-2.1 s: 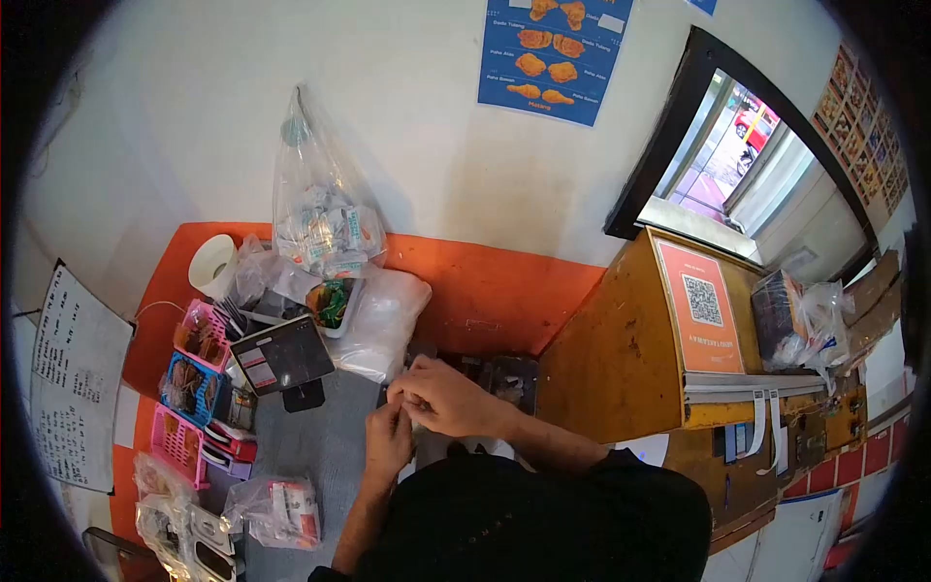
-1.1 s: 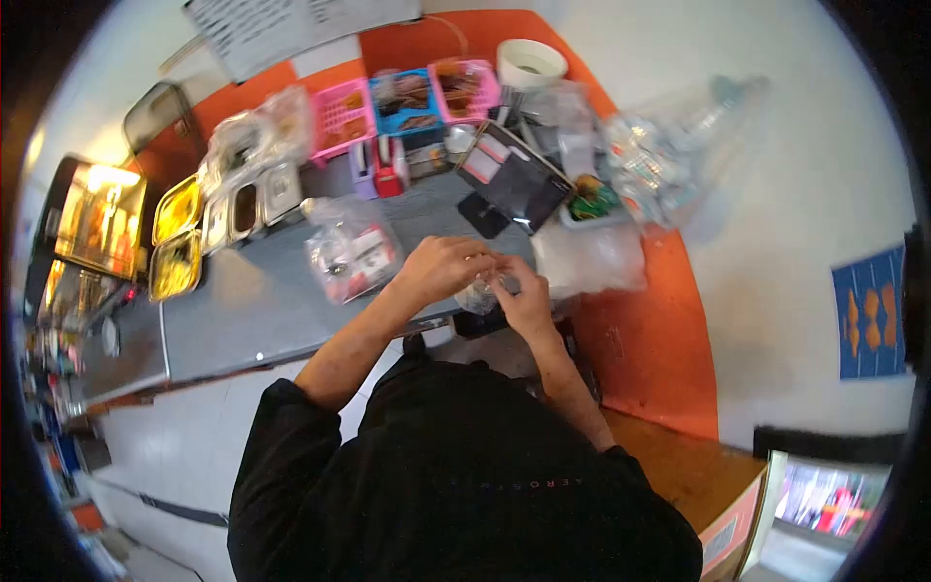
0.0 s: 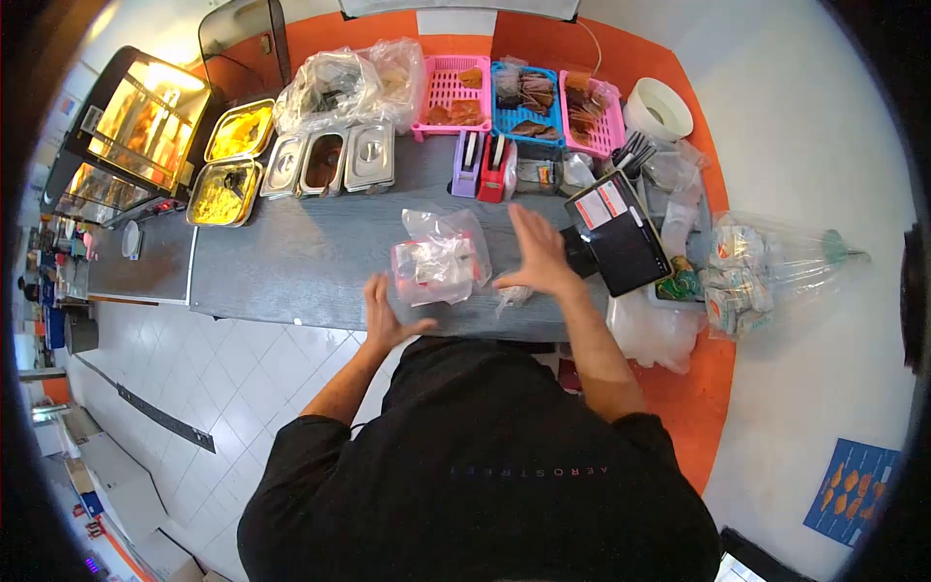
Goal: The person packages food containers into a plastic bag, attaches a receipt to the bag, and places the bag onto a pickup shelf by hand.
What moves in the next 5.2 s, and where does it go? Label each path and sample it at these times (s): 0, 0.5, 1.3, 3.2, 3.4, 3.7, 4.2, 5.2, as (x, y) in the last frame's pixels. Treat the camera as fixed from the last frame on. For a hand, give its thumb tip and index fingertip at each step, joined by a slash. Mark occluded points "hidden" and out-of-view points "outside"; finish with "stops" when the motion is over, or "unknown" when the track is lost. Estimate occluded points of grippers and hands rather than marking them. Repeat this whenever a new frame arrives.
clear plastic bag with red-and-white food box: (439, 263) (418, 251) (450, 252) (423, 257) (419, 291) (421, 284) (429, 282) (434, 283)
left hand: (428, 308)/(393, 279) (448, 268)/(450, 244) (462, 272)/(463, 248) (413, 216)/(407, 201) (419, 255)/(411, 241) (413, 265)/(412, 254) (426, 281)/(426, 281) (429, 289)/(426, 280)
right hand: (499, 282)/(516, 205) (410, 240)/(415, 214) (455, 253)/(459, 204) (485, 234)/(400, 233) (453, 296)/(424, 271) (555, 262)/(556, 259) (529, 264)/(532, 266) (534, 262)/(528, 249)

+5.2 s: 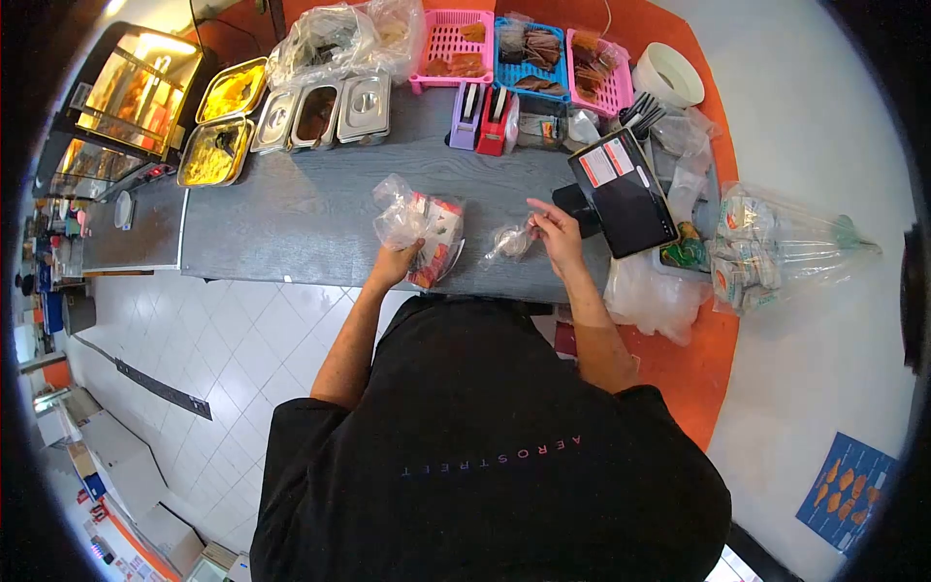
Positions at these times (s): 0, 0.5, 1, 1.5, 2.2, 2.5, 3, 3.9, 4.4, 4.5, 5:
clear plastic bag with red-and-white food box: (428, 236) (428, 236) (420, 237) (412, 241) (411, 242) (404, 248) (411, 234) (409, 236) (408, 251) stops
small plastic-wrapped sauce cup: (511, 240) (506, 240) (508, 240) (497, 225) (448, 226) stops
left hand: (423, 241)/(420, 233) (421, 243)/(418, 237) (395, 250)/(398, 238) (398, 249)/(399, 237) (398, 251)/(407, 243) (401, 252)/(413, 245) (400, 250)/(408, 244) (402, 247)/(409, 240) (401, 247)/(407, 239) (397, 247)/(404, 240) (408, 236)/(408, 229)
right hand: (535, 216)/(528, 202) (516, 243)/(505, 236) (522, 227)/(518, 225) (502, 207)/(502, 205) (435, 205)/(423, 189) (388, 185)/(382, 202) (454, 135)/(454, 141) (462, 168)/(462, 164) (414, 229)/(412, 227) (412, 230)/(408, 227) (424, 231)/(422, 218)

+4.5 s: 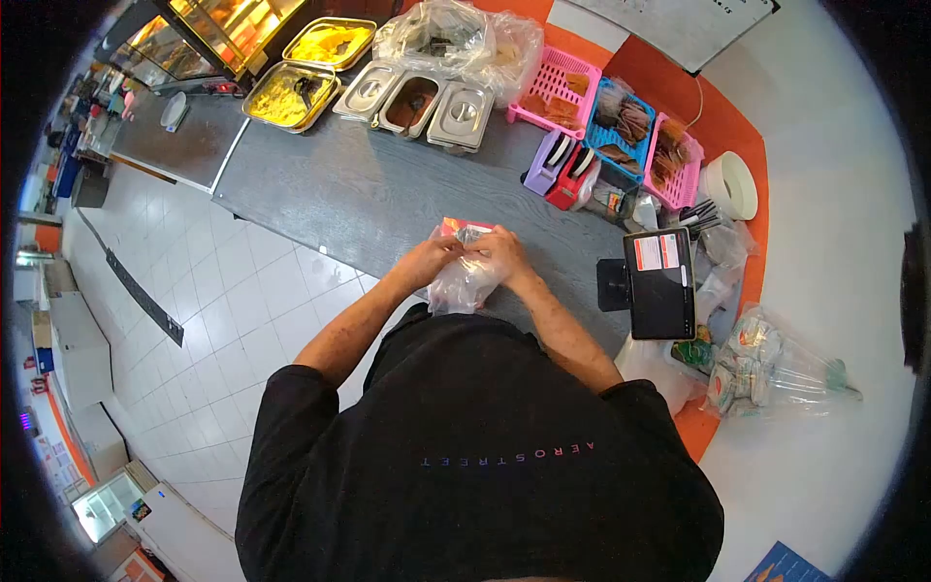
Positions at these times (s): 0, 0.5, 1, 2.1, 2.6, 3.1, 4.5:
clear plastic bag with red-and-white food box: (463, 271) (464, 269) (461, 269) (463, 274) (463, 274) (477, 267) (491, 237)
left hand: (451, 264)/(459, 260) (465, 258)/(465, 250) (463, 258)/(465, 242) (460, 258)/(468, 250) (459, 259)/(464, 249) (468, 271)/(472, 250) (602, 414)/(634, 370)
right hand: (473, 254)/(469, 250) (486, 261)/(489, 248) (475, 254)/(479, 248) (474, 257)/(486, 240) (473, 254)/(478, 239) (500, 246)/(501, 239) outside

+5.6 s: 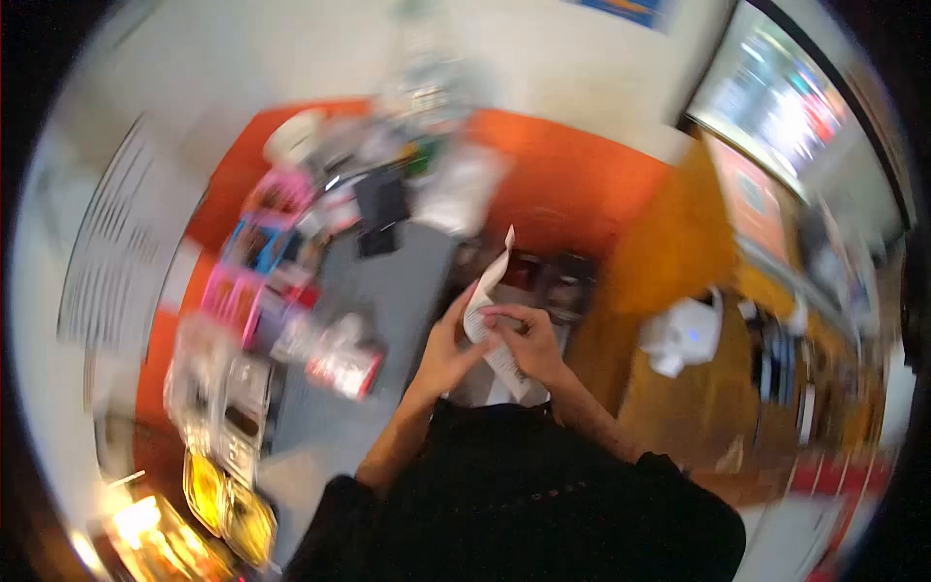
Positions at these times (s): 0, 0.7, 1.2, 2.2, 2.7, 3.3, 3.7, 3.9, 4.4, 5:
long white paper receipt: (492, 320) (249, 443) (264, 407) (277, 394) (255, 419) (263, 439) (277, 432) (289, 409) (336, 372) (362, 367)
left hand: (488, 330)/(485, 292) (223, 444)/(233, 428) (242, 403)/(254, 391) (276, 389)/(291, 380) (254, 418)/(262, 402) (253, 443)/(254, 426) (270, 432)/(273, 417) (281, 407)/(290, 389) (297, 360)/(296, 359) (330, 350)/(326, 346)
right hand: (490, 323)/(485, 310) (298, 287)/(300, 287) (305, 301)/(310, 301) (289, 283)/(296, 282) (301, 290)/(303, 292) (280, 361)/(284, 361) (330, 386)/(339, 385) (329, 392)/(337, 394) (378, 388)/(386, 387) (386, 374)/(395, 360)

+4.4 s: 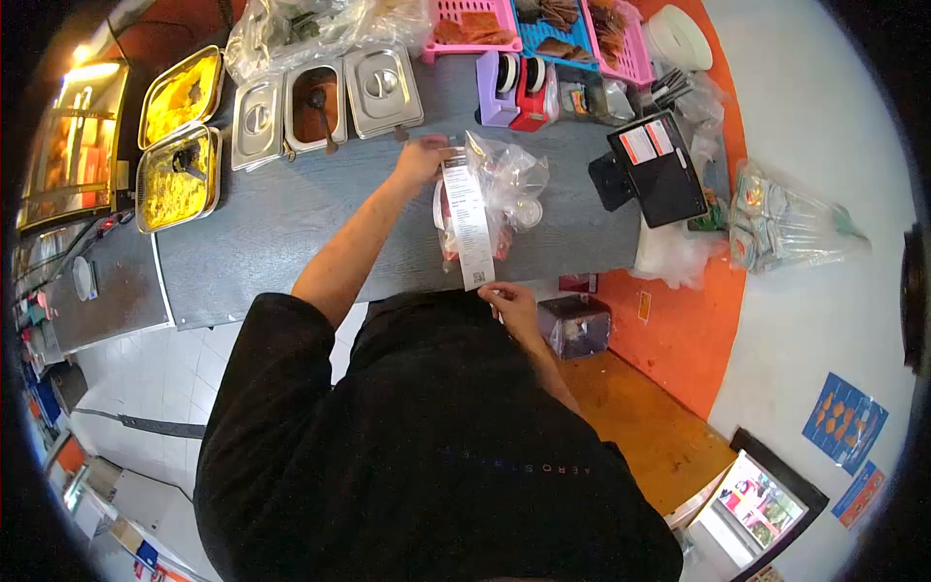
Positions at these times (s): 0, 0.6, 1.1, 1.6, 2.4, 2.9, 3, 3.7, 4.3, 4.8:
clear plastic bag with red-and-white food box: (490, 204) (490, 204) (490, 204) (490, 204) (491, 216) (709, 482) (702, 509) (672, 526) (676, 536) (680, 535)
long white paper receipt: (468, 218) (463, 212) (463, 221) (465, 212) (507, 222) (715, 497) (705, 525) (667, 534) (669, 545) (670, 548)
left hand: (453, 152)/(448, 143) (459, 156)/(459, 145) (457, 155)/(452, 137) (344, 258)/(340, 252) (406, 244)/(418, 248) (544, 314)/(537, 321) (564, 337)/(557, 341) (595, 379)/(589, 377) (600, 384)/(593, 381) (588, 375)/(580, 373)
right hand: (482, 291)/(483, 292) (478, 259)/(494, 255) (484, 266)/(502, 258) (497, 275)/(518, 268) (543, 209)/(541, 195) (743, 503)/(749, 497) (729, 524)/(739, 518) (688, 535)/(696, 537) (681, 523)/(689, 522) (674, 525)/(689, 526)

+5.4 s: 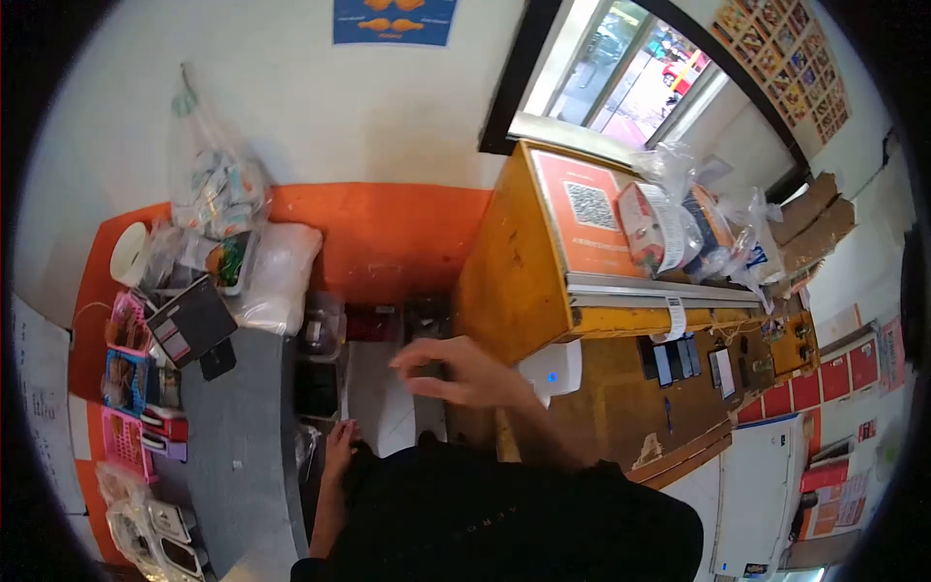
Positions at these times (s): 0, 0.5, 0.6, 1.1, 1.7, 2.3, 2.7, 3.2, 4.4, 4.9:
left hand: (349, 424)/(355, 424) (272, 454)/(278, 452) (256, 450)/(259, 448) (184, 436)/(164, 457) (390, 475)/(363, 449) (545, 504)/(539, 485) (623, 457)/(619, 445) (656, 432)/(650, 426) (682, 379)/(678, 372) (644, 391)/(640, 385)
right hand: (413, 393)/(401, 366) (333, 455)/(338, 447) (352, 452)/(356, 449) (395, 474)/(407, 475) (458, 570)/(461, 569) outside (585, 569)/(581, 567) (642, 547)/(636, 550) (622, 528)/(612, 535) (664, 497)/(656, 501)

